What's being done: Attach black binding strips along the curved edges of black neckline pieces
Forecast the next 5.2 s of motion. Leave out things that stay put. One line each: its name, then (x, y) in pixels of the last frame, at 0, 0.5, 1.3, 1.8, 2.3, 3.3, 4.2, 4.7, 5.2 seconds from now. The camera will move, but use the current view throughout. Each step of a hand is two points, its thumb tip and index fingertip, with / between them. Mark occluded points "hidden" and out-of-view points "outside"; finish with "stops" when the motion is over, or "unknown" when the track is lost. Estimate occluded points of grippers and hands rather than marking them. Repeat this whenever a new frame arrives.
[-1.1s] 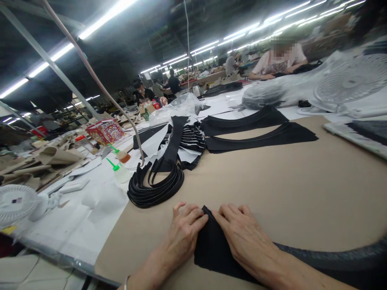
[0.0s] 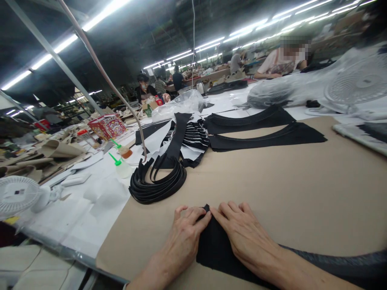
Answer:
black curved neckline piece: (311, 272) (309, 273) (301, 275) (302, 275) (304, 271) (312, 271) (314, 271) (319, 274) (323, 274)
left hand: (198, 224)/(215, 212) (198, 226)/(214, 213) (196, 228)/(211, 217) (194, 227)/(210, 218) (192, 225)/(209, 218) (233, 228)/(247, 234) (240, 236)/(253, 230) (238, 242)/(257, 235) (246, 244)/(267, 236)
right hand: (228, 225)/(211, 216) (227, 224)/(210, 211) (225, 231)/(205, 204) (227, 232)/(205, 204) (232, 235)/(223, 209) (259, 242)/(250, 236) (268, 242)/(260, 247) (283, 248)/(273, 254) (295, 257)/(289, 262)

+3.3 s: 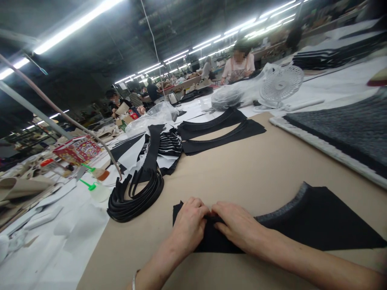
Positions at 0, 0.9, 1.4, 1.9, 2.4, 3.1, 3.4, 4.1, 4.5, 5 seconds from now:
black curved neckline piece: (254, 234) (255, 233) (257, 234) (260, 233) (261, 237) (261, 238) (262, 239) (266, 244) (262, 248) (261, 248)
left hand: (201, 219)/(212, 220) (206, 224)/(216, 216) (204, 230)/(218, 219) (210, 229)/(225, 217) (212, 230)/(228, 220) (235, 231)/(256, 224) (237, 228)/(257, 225) (239, 254)/(254, 235) (245, 239)/(251, 226) (257, 245)/(271, 238)
right hand: (220, 224)/(215, 222) (226, 222)/(221, 228) (235, 223)/(230, 230) (242, 227)/(239, 233) (253, 233)/(247, 227) (265, 230)/(257, 228) (265, 229)/(258, 232) (268, 231)/(263, 239) (270, 237)/(261, 233) (285, 236)/(283, 244)

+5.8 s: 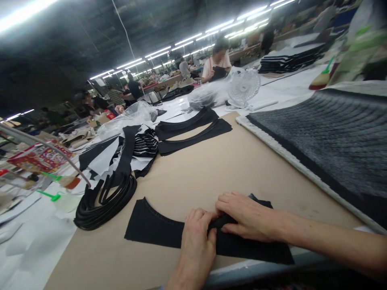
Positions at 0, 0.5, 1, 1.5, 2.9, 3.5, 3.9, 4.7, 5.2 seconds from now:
left hand: (210, 232)/(220, 221) (211, 225)/(222, 223) (214, 245)/(222, 221) (217, 245)/(225, 222) (235, 221)/(249, 217) (236, 228)/(248, 209) (238, 226)/(249, 210) (242, 223)/(252, 207) (241, 225)/(253, 206)
right hand: (227, 226)/(223, 221) (233, 220)/(228, 222) (238, 219)/(240, 227) (243, 225)/(235, 226) (255, 212)/(253, 215) (263, 210)/(256, 214) (268, 207)/(261, 212) (271, 207)/(260, 209) (275, 207)/(262, 208)

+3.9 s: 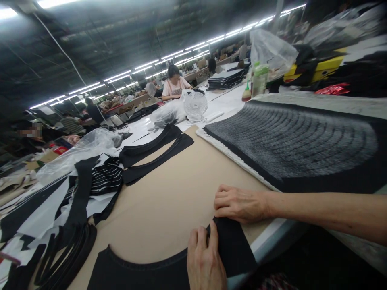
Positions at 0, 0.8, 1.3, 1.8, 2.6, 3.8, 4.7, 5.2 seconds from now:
black curved neckline piece: (174, 274) (175, 270) (174, 271) (175, 271) (179, 267) (178, 266) (180, 265) (182, 263)
left hand: (207, 242)/(213, 221) (210, 238)/(216, 216) (210, 239)/(216, 216) (212, 240)/(217, 216) (219, 211)/(225, 214) (209, 214)/(218, 210) (212, 232)/(221, 211) (214, 230)/(223, 208)
right hand: (224, 214)/(221, 220) (227, 212)/(219, 217) (229, 211)/(222, 215) (234, 212)/(217, 215) (239, 220)/(230, 219) (238, 220)/(232, 219) (239, 219)/(228, 216) (240, 220)/(229, 216)

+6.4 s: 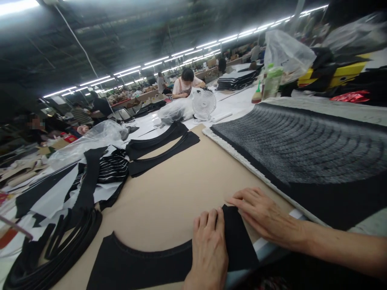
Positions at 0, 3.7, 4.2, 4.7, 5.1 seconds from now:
black curved neckline piece: (177, 266) (168, 254) (163, 253) (156, 261) (158, 272)
left hand: (216, 229)/(222, 210) (116, 240)/(111, 230) (114, 236)/(113, 232) (98, 255)/(102, 257) (93, 272)/(99, 278)

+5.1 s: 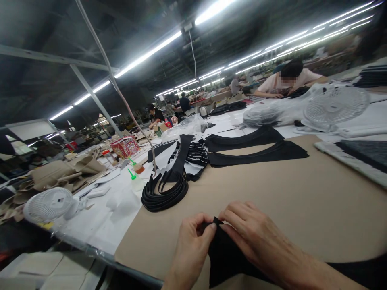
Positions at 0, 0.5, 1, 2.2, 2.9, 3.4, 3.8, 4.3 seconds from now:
black curved neckline piece: (296, 278) (318, 286) (327, 289) (332, 289) outside outside outside outside
left hand: (219, 225)/(218, 232) (222, 234)/(229, 241) (223, 238)/(227, 249) (221, 235)/(228, 237) (223, 237)/(229, 238) (216, 232)/(221, 242) (218, 233)/(223, 239) (217, 236)/(220, 243)
right hand: (228, 224)/(222, 230) (232, 232)/(228, 242) (237, 231)/(235, 241) (231, 232)/(229, 240) (233, 233)/(231, 243) (233, 234)/(233, 244) (232, 230)/(227, 242) (230, 237)/(228, 247)

